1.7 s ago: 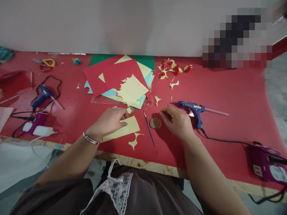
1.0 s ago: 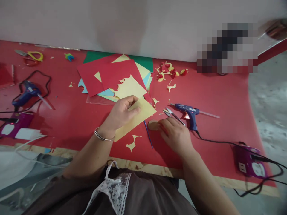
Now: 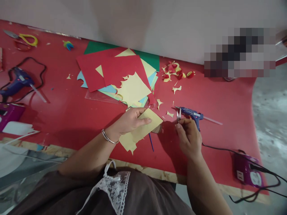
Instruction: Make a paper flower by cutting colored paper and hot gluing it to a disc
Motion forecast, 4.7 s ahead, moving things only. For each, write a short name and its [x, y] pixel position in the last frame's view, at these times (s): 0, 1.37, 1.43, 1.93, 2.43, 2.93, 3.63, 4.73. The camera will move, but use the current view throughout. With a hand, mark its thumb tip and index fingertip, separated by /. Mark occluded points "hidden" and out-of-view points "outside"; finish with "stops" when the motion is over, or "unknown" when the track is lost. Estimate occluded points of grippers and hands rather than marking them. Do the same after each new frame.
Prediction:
yellow rectangular paper strip: [140, 129] [118, 129] stops
small thread snips: [179, 118] [169, 126] [169, 126] [169, 125] [169, 126] [169, 124] [171, 124] [168, 118]
yellow sheet with scalloped edges: [134, 90] [135, 88] [134, 88] [121, 74] [99, 103] stops
small cardboard disc: [124, 109] [124, 109] [124, 109] [124, 109] [124, 109] [124, 109] [140, 108] [153, 126]
small yellow paper scrap: [124, 109] [124, 109] [124, 109] [124, 109] [124, 109] [124, 109] hidden [153, 128]
left hand: [154, 121]/[150, 121] [125, 93]/[122, 86] [125, 94]/[121, 85] [111, 80]/[107, 80] [91, 96]/[84, 91] [121, 95]/[117, 92] [147, 111]/[140, 110] [164, 119]/[154, 125]
right hand: [177, 125]/[177, 124] [167, 126]/[170, 123] [167, 126]/[170, 123] [167, 126]/[170, 123] [167, 126]/[170, 122] [168, 126]/[171, 123] [169, 125]/[173, 122] [160, 126]/[158, 126]

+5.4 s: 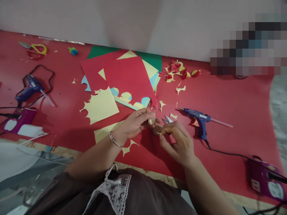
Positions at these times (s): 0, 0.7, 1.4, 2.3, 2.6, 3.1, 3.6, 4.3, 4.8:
small cardboard disc: [152, 121] [155, 123] [157, 125] [147, 135] [142, 134] stops
large cardboard disc: [157, 130] [157, 130] [157, 130] [157, 130] [155, 133] [154, 136] [153, 140] [154, 142] [174, 127]
thin blue paintbrush: [153, 139] [153, 139] [153, 139] [152, 136] [149, 136] [148, 137] stops
small yellow paper scrap: [150, 122] hidden hidden [158, 122] [157, 126] [155, 129] [155, 132] [154, 135] [157, 135]
left hand: [159, 114]/[150, 122] [165, 119]/[155, 125] [167, 127]/[153, 129] [149, 131]/[143, 134] [134, 109]/[135, 108] [136, 102]/[140, 100] [145, 104]/[145, 102] [156, 104]/[152, 100] [157, 100]/[157, 104]
right hand: [162, 134]/[162, 138] [159, 129]/[158, 130] [161, 129]/[160, 133] [159, 130]/[158, 126] [159, 132]/[159, 127] [155, 136]/[155, 130] [153, 138]/[154, 133] [155, 144]/[152, 138] [169, 127]/[169, 127]

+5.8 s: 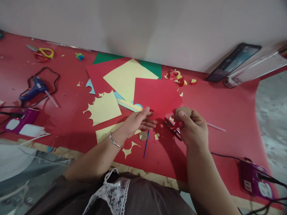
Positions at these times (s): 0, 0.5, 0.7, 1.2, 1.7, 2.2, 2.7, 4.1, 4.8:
small thread snips: [173, 128] [173, 128] [173, 128] hidden hidden hidden hidden [166, 132] [169, 131]
large cardboard disc: [183, 113] [172, 119] [174, 116] [164, 120] [162, 119] [158, 117] [157, 118] [150, 109] [151, 110]
red sheet with scalloped edge: [157, 97] [153, 102] [147, 99] [149, 99] [150, 106] [151, 107] [151, 109] [143, 102] [144, 104]
left hand: [152, 108]/[152, 116] [152, 104]/[153, 110] [149, 103]/[145, 111] [154, 110]/[152, 118] [163, 120]/[151, 123] [160, 117]/[148, 123] [162, 118]/[153, 123] [151, 109]/[146, 112] [153, 109]/[149, 112]
right hand: [180, 112]/[181, 117] [167, 118]/[168, 119] [175, 115]/[171, 117] [161, 120]/[163, 119] [161, 120]/[164, 117] [167, 118]/[169, 118] [163, 120]/[165, 119] [167, 131]/[169, 133] [165, 122]/[163, 124]

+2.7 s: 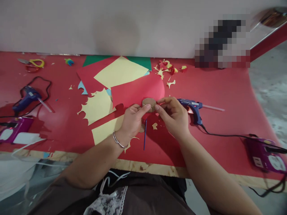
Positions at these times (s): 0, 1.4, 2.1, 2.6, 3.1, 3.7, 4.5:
small thread snips: hidden [158, 115] [158, 108] [158, 106] [160, 103] [159, 104] [158, 106]
large cardboard disc: [149, 105] [142, 98] [143, 99] [146, 101] stops
red sheet with scalloped edge: [138, 91] [133, 90] [133, 92] [133, 95] [135, 96] [139, 94] [140, 92]
left hand: [153, 103]/[146, 111] [143, 98]/[139, 103] [144, 97]/[141, 102] [148, 99]/[146, 101] [149, 99]/[146, 101] [150, 100]/[144, 108] [151, 101]/[150, 106]
right hand: [156, 106]/[158, 106] [163, 118]/[165, 120] [156, 106]/[157, 111] [156, 104]/[158, 112] [157, 104]/[160, 112] [157, 105]/[160, 113] [158, 105]/[163, 116]

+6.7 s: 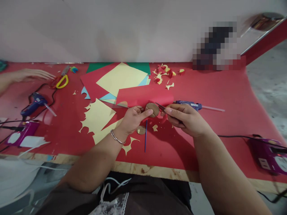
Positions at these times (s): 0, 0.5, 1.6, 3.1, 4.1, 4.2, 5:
small thread snips: [163, 109] [163, 110] [163, 114] [157, 111] [167, 104] [168, 104] [162, 111]
large cardboard disc: [152, 110] [153, 111] [153, 116] [151, 119] [153, 111] [148, 108] [148, 108]
red sheet with scalloped edge: [146, 96] [149, 96] [151, 99] [148, 100] [159, 96] [158, 96] [159, 97]
left hand: [154, 110]/[151, 114] [158, 112]/[154, 116] [158, 117]/[151, 124] [159, 122]/[144, 121] [158, 112]/[151, 117] [154, 109]/[144, 118] [152, 109]/[143, 117]
right hand: [165, 109]/[169, 118] [164, 110]/[169, 119] [163, 113]/[167, 122] [152, 116]/[158, 116] [159, 108]/[163, 107] [161, 107]/[162, 106] [160, 108]/[160, 118]

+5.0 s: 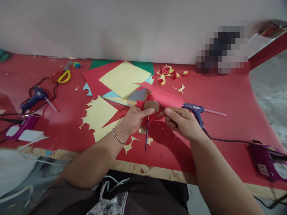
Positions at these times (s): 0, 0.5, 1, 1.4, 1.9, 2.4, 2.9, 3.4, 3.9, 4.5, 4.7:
small thread snips: [165, 112] [165, 112] [164, 115] [163, 115] [163, 117] [162, 118] [162, 118] [162, 120] [161, 120] stops
large cardboard disc: [152, 107] [154, 112] [152, 115] [152, 116] [152, 118] [152, 118] [152, 119] [153, 120] [153, 121] stops
left hand: [156, 109]/[146, 117] [160, 114]/[158, 115] [160, 118]/[154, 117] [159, 120]/[152, 121] [159, 123]/[152, 122] [159, 124]/[155, 122] [158, 124]/[156, 122] [158, 126]/[155, 122] [158, 127]/[155, 124] stops
right hand: [165, 108]/[163, 119] [165, 111]/[162, 121] [162, 116]/[167, 126] [162, 118]/[169, 127] [162, 119]/[169, 128] [162, 120]/[169, 128] [162, 120]/[169, 129] [161, 122]/[167, 130] [160, 123]/[166, 131] stops

